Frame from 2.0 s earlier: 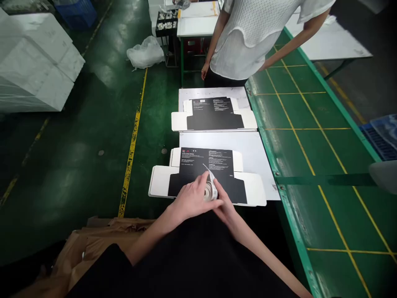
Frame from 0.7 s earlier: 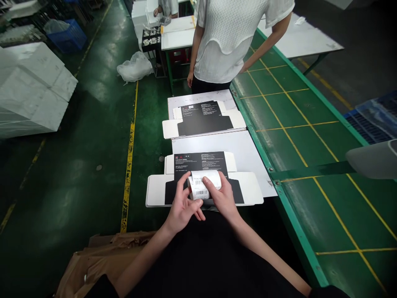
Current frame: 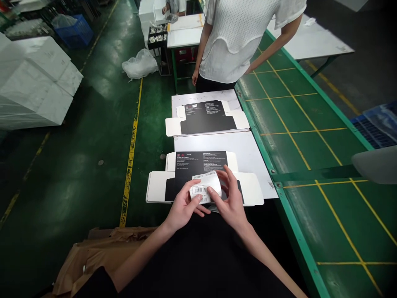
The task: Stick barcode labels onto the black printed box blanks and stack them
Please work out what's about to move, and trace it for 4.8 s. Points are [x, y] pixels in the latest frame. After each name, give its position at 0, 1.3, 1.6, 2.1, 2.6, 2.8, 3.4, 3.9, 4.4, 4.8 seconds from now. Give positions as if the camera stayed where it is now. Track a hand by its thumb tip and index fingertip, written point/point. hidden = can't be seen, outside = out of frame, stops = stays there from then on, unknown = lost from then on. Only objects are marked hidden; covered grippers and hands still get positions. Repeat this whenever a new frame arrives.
roll of white barcode labels: [205, 187] [195, 183] [195, 181] [191, 181] [193, 177] [190, 175] [179, 183] [178, 189] [182, 190] [182, 190]
small white barcode label: hidden hidden hidden hidden hidden [198, 173] [192, 157] stops
left hand: [202, 194]/[200, 181] [198, 198]/[202, 188] [198, 195]/[202, 185] [194, 191]/[197, 180] [197, 188]/[196, 175] [194, 183]/[192, 172] [179, 184]/[176, 180] [175, 194]/[176, 188] [179, 195]/[181, 188] [179, 195]/[181, 189]
right hand: [211, 187]/[222, 166] [209, 193]/[201, 188] [207, 190]/[202, 188] [202, 187]/[199, 186] [201, 179]/[199, 180] [197, 174]/[197, 171] [193, 156]/[197, 156] [189, 154]/[193, 156] stops

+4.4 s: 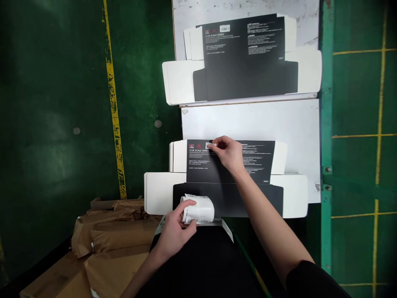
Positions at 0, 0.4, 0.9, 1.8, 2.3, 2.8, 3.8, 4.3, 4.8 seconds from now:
roll of white barcode labels: [198, 209] [199, 210] [199, 211] [199, 212] [199, 212] [200, 214] [216, 221] stops
black printed box blank: [228, 177] [228, 177] [228, 177] [228, 177] [228, 177] [232, 180] [241, 182] [253, 133] [238, 75]
small white barcode label: [209, 146] [210, 145] [210, 146] [209, 147] [209, 146] [220, 147] [242, 147] [253, 70] [220, 29]
left hand: [195, 221]/[197, 206] [196, 221]/[197, 207] [196, 223]/[197, 207] [195, 224]/[198, 209] [195, 223]/[198, 209] [195, 225]/[197, 210] [223, 237]/[206, 210] [226, 241]/[197, 214] [221, 234]/[201, 222]
right hand: [208, 144]/[213, 145] [208, 144]/[212, 145] [208, 144]/[213, 145] [207, 144]/[212, 145] [208, 144]/[212, 145] [217, 144]/[227, 144] [232, 142]/[238, 132] [237, 94]/[240, 87] [224, 63]/[231, 46]

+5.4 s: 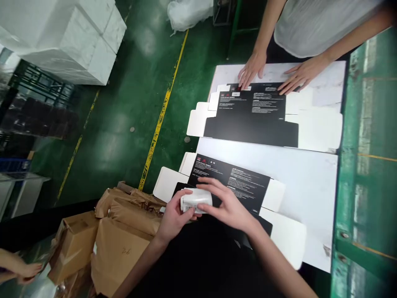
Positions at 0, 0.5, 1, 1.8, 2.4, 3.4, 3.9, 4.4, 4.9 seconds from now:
roll of white barcode labels: [196, 201] [187, 225] [186, 228] [180, 223] [184, 234] [189, 242] stops
left hand: [197, 208]/[191, 195] [184, 238]/[186, 200] [181, 238]/[187, 205] [182, 238]/[187, 215] [185, 241]/[187, 217] [190, 240]/[190, 229] [191, 233]/[188, 228] [191, 233]/[188, 229] [193, 233]/[190, 230]
right hand: [200, 203]/[196, 188] [188, 225]/[189, 211] [187, 220]/[189, 214] [190, 242]/[180, 228] [187, 224]/[188, 222] [192, 234]/[192, 235] [194, 233]/[192, 237] [193, 235]/[193, 233] [195, 234]/[194, 238]

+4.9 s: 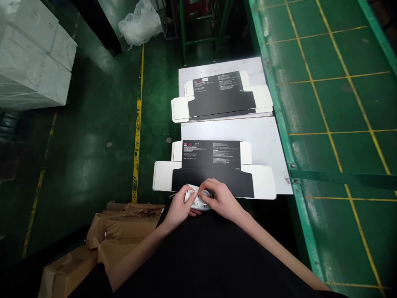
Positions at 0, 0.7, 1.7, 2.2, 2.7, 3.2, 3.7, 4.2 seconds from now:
roll of white barcode labels: [197, 199] [194, 197] [190, 197] stops
left hand: [199, 191]/[195, 195] [201, 197]/[197, 191] [192, 195]/[186, 193] [190, 197]/[186, 196] stops
right hand: [201, 192]/[200, 196] [199, 193]/[198, 196] [203, 146]/[208, 149] [196, 143]/[202, 144] stops

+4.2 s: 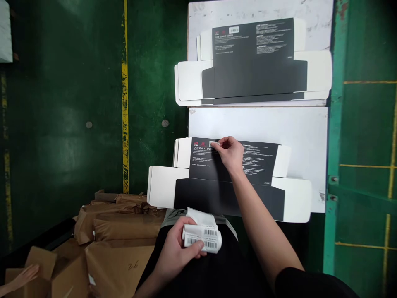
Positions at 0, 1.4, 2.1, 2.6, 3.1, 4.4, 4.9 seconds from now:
black printed box blank: [231, 177] [231, 177] [231, 177] [231, 177] [234, 179] [259, 90] [240, 71]
small white barcode label: [213, 144] [212, 143] [212, 143] [212, 143] [222, 143] [239, 40] [218, 33]
right hand: [212, 142]/[219, 145] [212, 142]/[219, 144] [212, 142]/[218, 144] [212, 142]/[218, 144] [220, 142]/[231, 142] [246, 45]/[244, 31] [219, 103]/[226, 86]

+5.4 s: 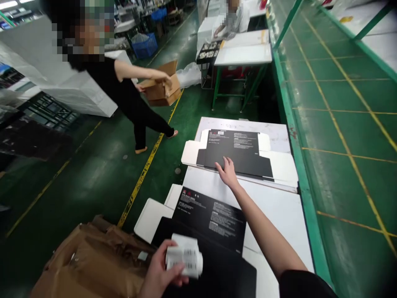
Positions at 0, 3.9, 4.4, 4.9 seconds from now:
roll of white barcode labels: [184, 259] hidden hidden [173, 258]

